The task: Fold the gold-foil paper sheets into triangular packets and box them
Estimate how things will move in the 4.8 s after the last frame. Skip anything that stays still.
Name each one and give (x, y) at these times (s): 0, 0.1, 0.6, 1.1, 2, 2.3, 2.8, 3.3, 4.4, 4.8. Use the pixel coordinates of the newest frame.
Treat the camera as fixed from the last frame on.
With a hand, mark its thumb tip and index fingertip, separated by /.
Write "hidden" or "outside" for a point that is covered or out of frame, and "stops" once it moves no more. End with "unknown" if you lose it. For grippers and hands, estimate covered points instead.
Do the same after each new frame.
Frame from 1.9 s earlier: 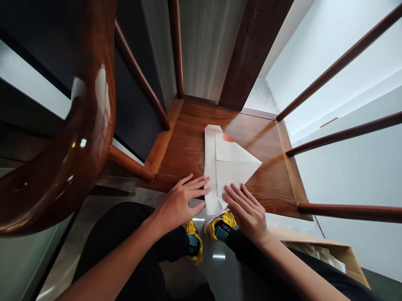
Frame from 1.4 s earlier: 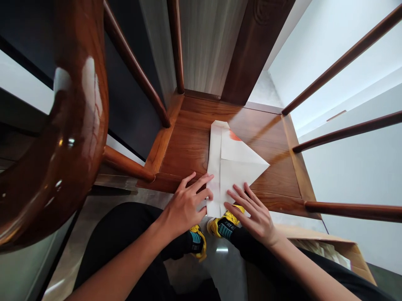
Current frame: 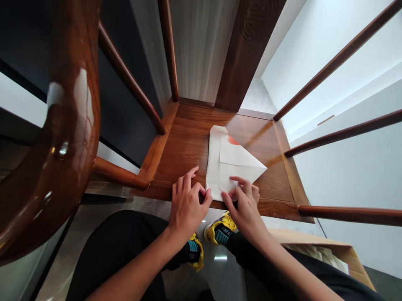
white folded paper with red and gold foil: (230, 163) (229, 163) (229, 164) (236, 167) (248, 184) (246, 184) (246, 185) (245, 186) (246, 190) (247, 191)
left hand: (207, 190)/(204, 197) (206, 191)/(204, 197) (227, 215)/(229, 190) (214, 206)/(225, 186) (216, 198)/(203, 172) (214, 199)/(204, 173) (210, 200)/(202, 173) (202, 195)/(202, 172) (194, 183)/(202, 177) (189, 193)/(206, 178)
right hand: (224, 193)/(229, 200) (225, 193)/(230, 200) (228, 194)/(231, 195) (215, 214)/(217, 189) (207, 190)/(211, 188) (207, 192)/(210, 193) (208, 192)/(211, 195) (207, 191)/(213, 191) (210, 183)/(212, 190) (214, 188)/(208, 184)

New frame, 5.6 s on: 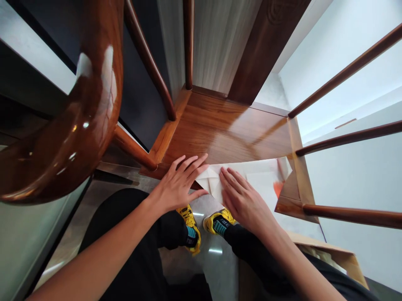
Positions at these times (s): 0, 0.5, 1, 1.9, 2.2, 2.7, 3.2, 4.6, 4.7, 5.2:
white folded paper with red and gold foil: (254, 181) (251, 176) (242, 163) (253, 164) (249, 168) (235, 169) (209, 167) (205, 158) stops
left hand: (206, 192)/(213, 167) (205, 193)/(218, 183) (225, 180)/(229, 182) (212, 180)/(226, 175) (206, 185)/(219, 168) (199, 162)/(201, 155) (245, 184)/(248, 177) (241, 172)/(246, 169) (241, 173)/(249, 170) (242, 180)/(250, 175)
right hand: (226, 193)/(218, 172) (226, 208)/(217, 195) (249, 186)/(245, 189) (236, 195)/(223, 182) (213, 208)/(206, 180) (263, 163)/(281, 135) (253, 168)/(250, 163) (253, 187)/(247, 175) (254, 187)/(247, 177) (257, 186)/(251, 178)

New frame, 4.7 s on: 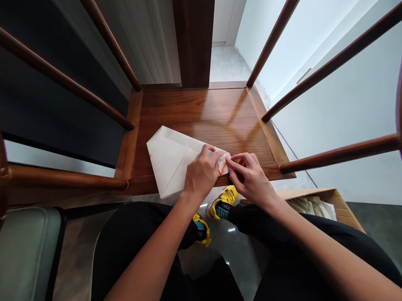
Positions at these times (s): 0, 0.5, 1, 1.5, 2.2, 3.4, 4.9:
white folded paper with red and gold foil: (177, 160) (179, 160) (179, 159) (182, 155) (177, 159) (194, 143) (208, 152)
left hand: (217, 160)/(224, 154) (220, 166)/(226, 158) (223, 174)/(223, 158) (224, 185)/(226, 161) (213, 187)/(222, 173) (215, 166)/(211, 165) (176, 167)/(180, 157)
right hand: (232, 169)/(223, 161) (234, 167)/(226, 162) (237, 171)/(226, 163) (237, 184)/(224, 162) (231, 193)/(224, 183) (222, 166)/(227, 161) (242, 157)/(244, 148)

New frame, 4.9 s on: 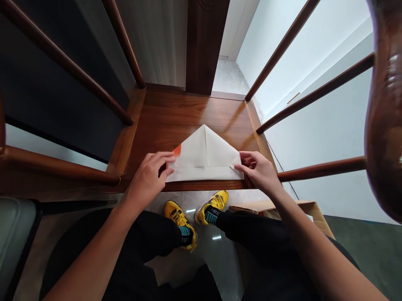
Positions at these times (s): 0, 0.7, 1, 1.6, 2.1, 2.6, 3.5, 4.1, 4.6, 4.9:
white folded paper with red and gold foil: (205, 157) (206, 155) (204, 173) (216, 165) (203, 174) (202, 180) (197, 151) (202, 150) (239, 160) outside
left hand: (173, 168)/(177, 159) (175, 165)/(175, 161) (162, 178)/(174, 182) (164, 185)/(157, 169) (169, 170)/(163, 159) (160, 192)/(174, 182) (200, 181)/(207, 162) (205, 151)/(196, 127) (253, 153)/(239, 147) outside/(386, 237)
right hand: (237, 165)/(239, 157) (233, 163)/(236, 163) (241, 180)/(226, 168) (265, 181)/(260, 178) (235, 166)/(234, 157) (238, 188)/(228, 178) (213, 175)/(215, 150) (208, 162)/(220, 150) (244, 177)/(235, 168) outside

